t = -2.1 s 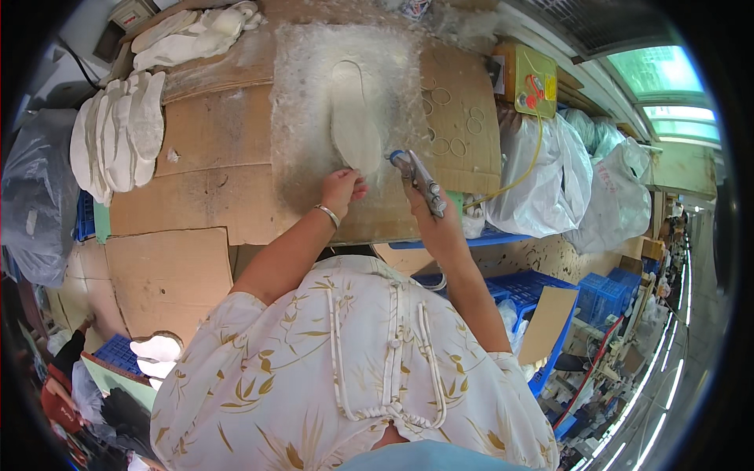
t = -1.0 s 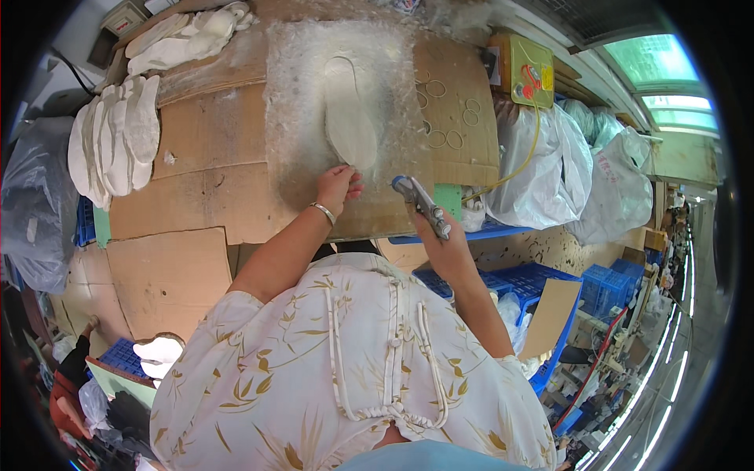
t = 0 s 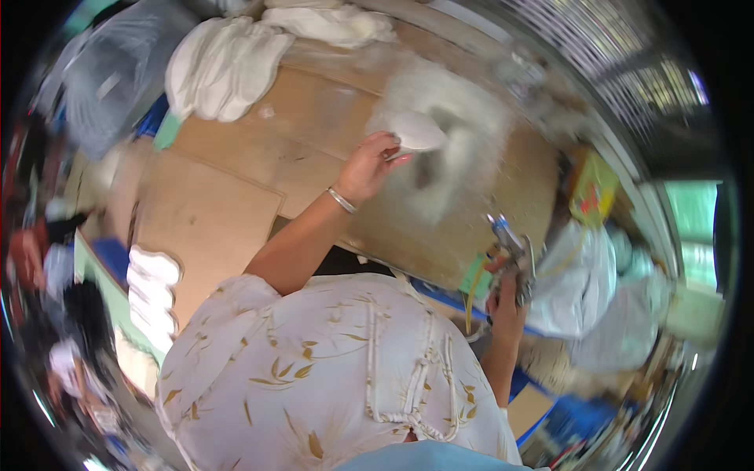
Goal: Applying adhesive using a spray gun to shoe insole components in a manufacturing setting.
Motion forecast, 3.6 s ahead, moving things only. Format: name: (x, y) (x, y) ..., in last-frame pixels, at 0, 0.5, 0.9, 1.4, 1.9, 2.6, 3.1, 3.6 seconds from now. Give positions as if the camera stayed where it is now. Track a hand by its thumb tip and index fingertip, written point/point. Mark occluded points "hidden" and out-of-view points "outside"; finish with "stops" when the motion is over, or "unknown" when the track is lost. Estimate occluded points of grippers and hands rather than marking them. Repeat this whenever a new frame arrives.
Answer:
metal spray gun: (515, 256) (414, 214) (369, 214) (371, 214) (388, 217) (411, 247) (450, 269) (511, 259)
white shoe insole: (413, 131) (141, 162) (142, 225) (161, 235) stops
white shoe insole: hidden hidden hidden hidden hidden (205, 37) (440, 71) (439, 159)
left hand: (392, 143)/(396, 143) (128, 184)/(130, 177) (152, 234)/(153, 234) (195, 252)/(197, 249) (215, 155)/(216, 154) (195, 46)/(197, 44) (409, 74)/(412, 72) (422, 206)/(422, 207)
right hand: (508, 272)/(502, 262) (424, 231)/(417, 224) (373, 225)/(370, 226) (375, 224)/(374, 225) (388, 229)/(384, 236) (404, 260)/(401, 262) (438, 278)/(437, 280) (499, 271)/(492, 265)

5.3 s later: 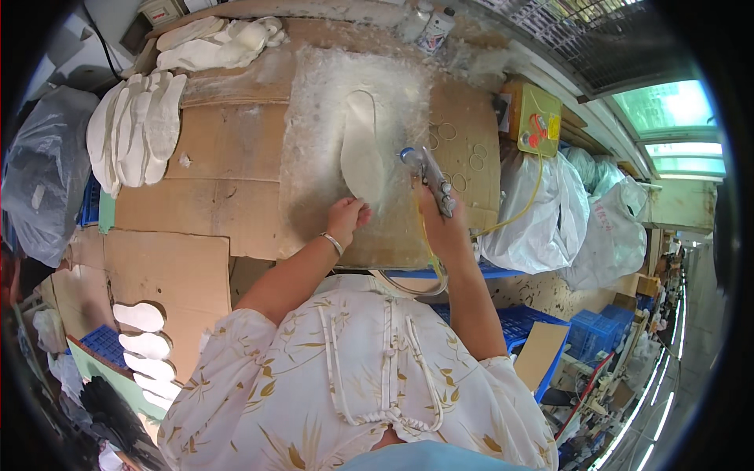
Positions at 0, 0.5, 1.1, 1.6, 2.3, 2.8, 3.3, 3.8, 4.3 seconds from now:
metal spray gun: (429, 178) (426, 187) (422, 199) (415, 217) (417, 227) (419, 239) (423, 242) (419, 250) (431, 193)
right hand: (422, 193)/(421, 196) (419, 203)/(420, 203) (417, 216)/(419, 216) (414, 230)/(419, 233) (414, 242)/(419, 243) (416, 252)/(422, 252) (418, 258)/(423, 258) (416, 267)/(422, 267) (426, 208)/(429, 210)

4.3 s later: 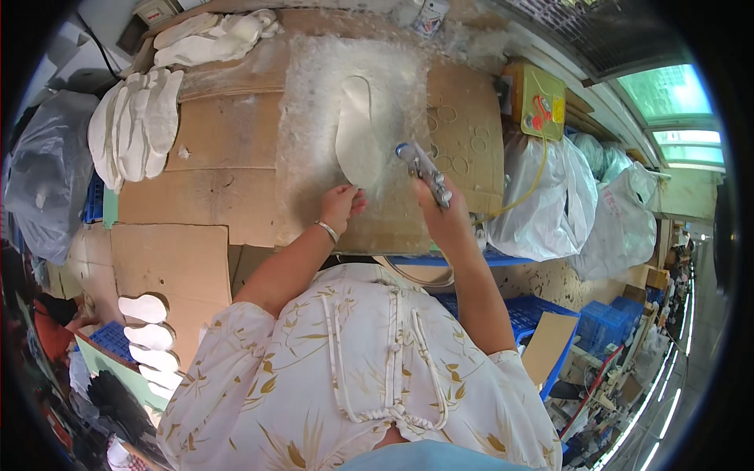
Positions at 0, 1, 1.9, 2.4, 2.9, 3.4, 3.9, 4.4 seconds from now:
metal spray gun: (424, 173) (359, 179) (323, 180) (344, 176) (351, 194) (394, 218) (465, 249) (414, 174)
white shoe insole: (356, 132) (88, 236) (136, 282) stops
white shoe insole: hidden hidden hidden hidden (98, 119) (264, 22) (355, 123) (358, 132)
left hand: (356, 188)/(357, 188) (81, 254)/(83, 251) (173, 287)/(175, 282) (114, 169)/(118, 171) (94, 139)/(95, 139) (243, 25)/(241, 25) (347, 172)/(344, 170) (355, 185)/(354, 187)
right hand: (419, 188)/(424, 191) (368, 192)/(363, 191) (327, 189)/(329, 192) (344, 188)/(346, 190) (347, 210)/(350, 214) (387, 234)/(386, 234) (455, 263)/(449, 262) (406, 195)/(411, 192)

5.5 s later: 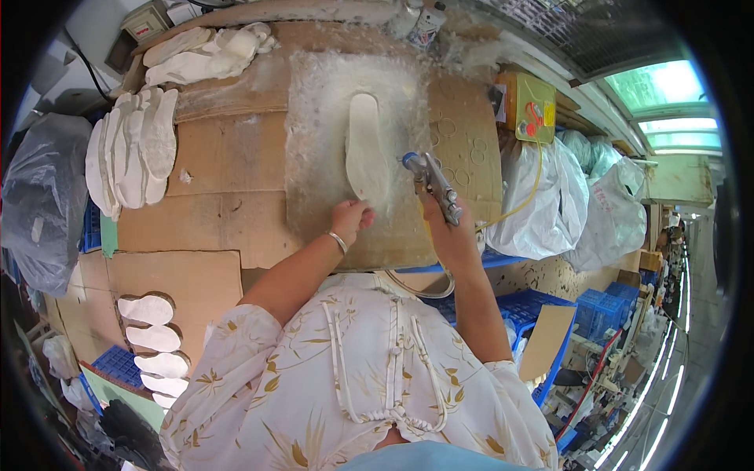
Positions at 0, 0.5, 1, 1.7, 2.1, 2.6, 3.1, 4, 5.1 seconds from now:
metal spray gun: (432, 185) (435, 195) (430, 207) (428, 222) (423, 235) (428, 237) (421, 248) (450, 207) (349, 214)
white shoe insole: (365, 148) (364, 149) (364, 148) (364, 149) (363, 148) (363, 149) (363, 147) (360, 142) (116, 288)
left hand: (367, 202)/(365, 205) (365, 201)/(364, 204) (365, 202)/(364, 205) (364, 201)/(364, 205) (362, 201)/(363, 204) (362, 201)/(363, 204) (362, 203)/(362, 204) (366, 194)/(367, 196) (134, 281)/(134, 281)
right hand: (427, 199)/(429, 202) (427, 210)/(430, 214) (424, 222)/(428, 225) (422, 236)/(428, 236) (420, 250)/(427, 250) (425, 255)/(427, 251) (421, 265)/(425, 261) (445, 225)/(445, 219) (355, 227)/(354, 228)

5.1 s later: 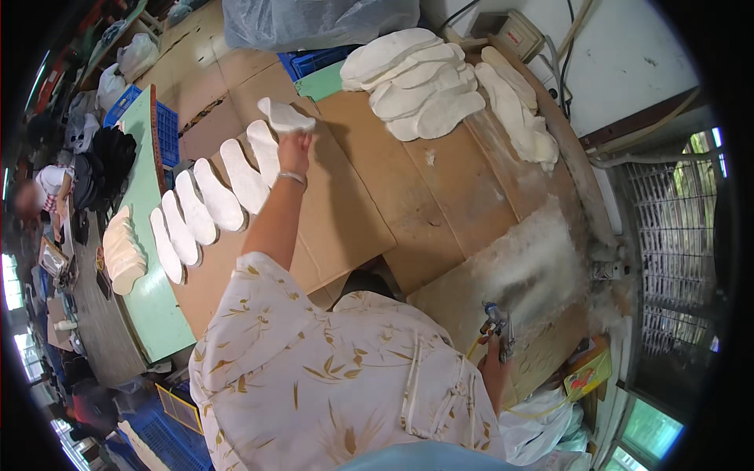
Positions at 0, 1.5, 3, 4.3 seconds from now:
metal spray gun: (500, 329) (493, 339) (498, 399) (524, 361)
white shoe insole: (286, 117) (309, 146) stops
white shoe insole: hidden (446, 115) (530, 274) (496, 294)
left hand: (302, 135)/(301, 135) (410, 146)/(401, 140) (500, 281)/(498, 283) (457, 319)/(454, 318)
right hand: (496, 338)/(489, 336) (485, 347)/(477, 349) (489, 404)/(485, 402) (516, 367)/(513, 367)

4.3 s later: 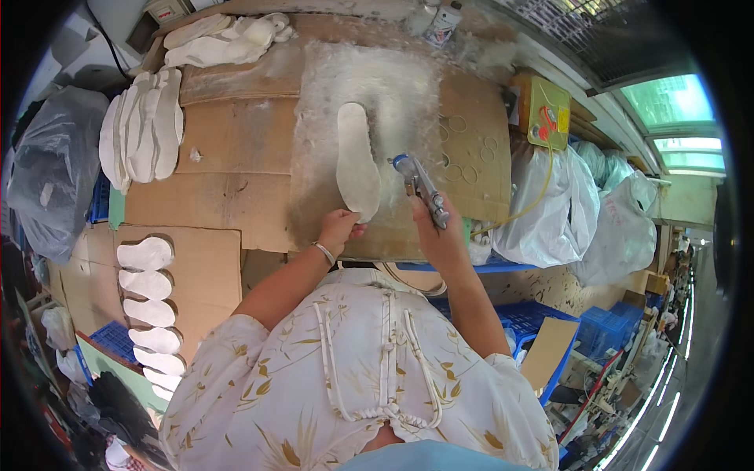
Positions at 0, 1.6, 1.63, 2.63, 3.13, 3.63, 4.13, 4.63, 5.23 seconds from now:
metal spray gun: (419, 188) (416, 207) (419, 207) (416, 230) (423, 231) (422, 246) (423, 251) (429, 251) (436, 235)
right hand: (415, 204)/(419, 204) (409, 224)/(416, 225) (410, 224)/(417, 225) (412, 246)/(419, 241) (418, 251)/(426, 247) (422, 262)/(430, 258) (426, 263)/(433, 260) (428, 267)/(436, 265) (434, 250)/(441, 248)

